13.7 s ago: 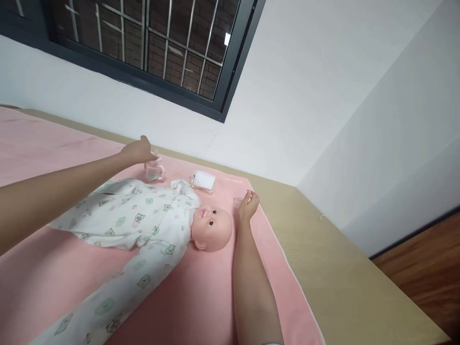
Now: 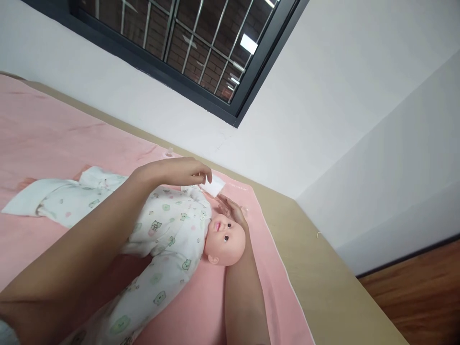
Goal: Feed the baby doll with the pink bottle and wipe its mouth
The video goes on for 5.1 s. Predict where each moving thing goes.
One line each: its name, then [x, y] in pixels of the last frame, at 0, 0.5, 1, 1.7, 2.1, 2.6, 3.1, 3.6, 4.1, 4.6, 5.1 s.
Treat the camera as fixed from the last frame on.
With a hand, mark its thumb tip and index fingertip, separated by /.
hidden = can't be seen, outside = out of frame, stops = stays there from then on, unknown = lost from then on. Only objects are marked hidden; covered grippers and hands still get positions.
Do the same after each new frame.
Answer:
white wipe: [214, 185] [214, 185] [214, 185] [220, 194] [231, 194] [222, 190] [222, 192] [199, 231] [198, 230] [205, 221] [206, 227]
left hand: [201, 179]/[208, 184] [193, 175]/[202, 179] [193, 176]/[200, 179] [195, 177]/[199, 180] [220, 189]/[229, 178] [228, 190]/[223, 187] [239, 191]/[221, 190] [213, 224]/[200, 219] [209, 220]/[202, 221] [209, 211]/[210, 220] [202, 218]/[212, 230]

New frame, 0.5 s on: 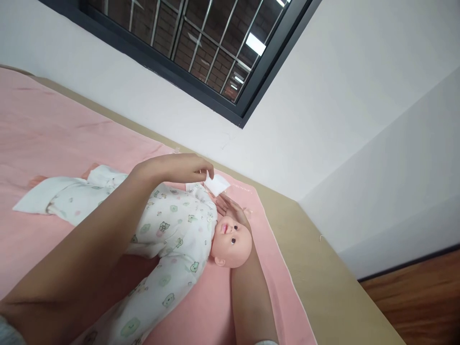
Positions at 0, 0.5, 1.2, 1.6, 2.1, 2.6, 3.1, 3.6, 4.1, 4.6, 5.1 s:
white wipe: [217, 184] [217, 184] [225, 195] [236, 196] [229, 192] [229, 195] [204, 232] [203, 231] [210, 222] [212, 228] [212, 223]
left hand: [202, 177]/[210, 181] [202, 177]/[208, 180] [203, 179]/[206, 181] [229, 192]/[237, 180] [238, 194]/[232, 190] [252, 196]/[232, 194] [220, 227]/[208, 221] [217, 222]/[210, 223] [216, 213]/[216, 222] [209, 220]/[219, 232] [211, 218]/[214, 227]

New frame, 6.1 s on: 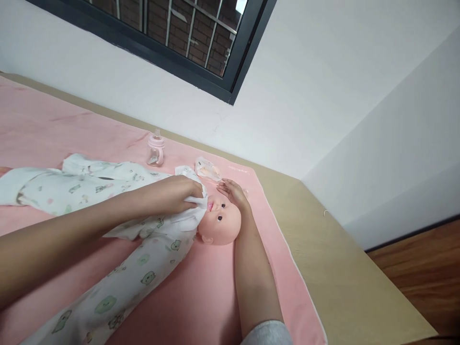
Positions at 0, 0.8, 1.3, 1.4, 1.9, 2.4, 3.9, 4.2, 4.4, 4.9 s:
white wipe: [194, 209] [201, 201] [202, 205] [203, 205] [202, 204] [196, 173] [224, 164] [212, 154] [211, 165] [211, 168]
left hand: [194, 203]/[187, 206] [192, 192]/[199, 203] [191, 197]/[202, 209] [190, 199]/[202, 211] [192, 195]/[198, 204] [192, 171]/[196, 177] [168, 140]/[177, 141] [167, 138]/[174, 139] [168, 138]/[174, 139] [169, 141]/[176, 144]
right hand: [224, 181]/[223, 179] [224, 182]/[223, 179] [224, 181]/[223, 179] [224, 181]/[223, 179] [224, 181]/[223, 179] [228, 160]/[225, 153] [230, 160]/[227, 154] [221, 154]/[219, 148] [220, 162]/[218, 158] [225, 170]/[224, 167]

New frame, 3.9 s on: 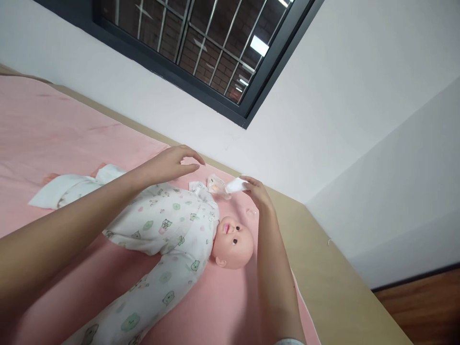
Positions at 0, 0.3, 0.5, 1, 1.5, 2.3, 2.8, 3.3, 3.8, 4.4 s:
pink baby bottle: [176, 164] [176, 164] [176, 164] [176, 164] [176, 164] [176, 164] [176, 164] [176, 165] [176, 165] [199, 161]
white wipe: [236, 185] [225, 174] [223, 183] stops
left hand: [199, 165]/[203, 164] [198, 163]/[201, 163] [199, 164]/[202, 163] [200, 167]/[203, 167] [177, 176]/[181, 176] [164, 168]/[168, 162] [165, 160]/[164, 154] unknown
right hand: [244, 183]/[241, 177] [235, 176]/[234, 170] [233, 183]/[231, 178] [237, 191]/[236, 188] [238, 198]/[237, 195] [265, 213]/[265, 208] [251, 210]/[262, 208] [250, 214]/[260, 207] [249, 215]/[259, 206] unknown

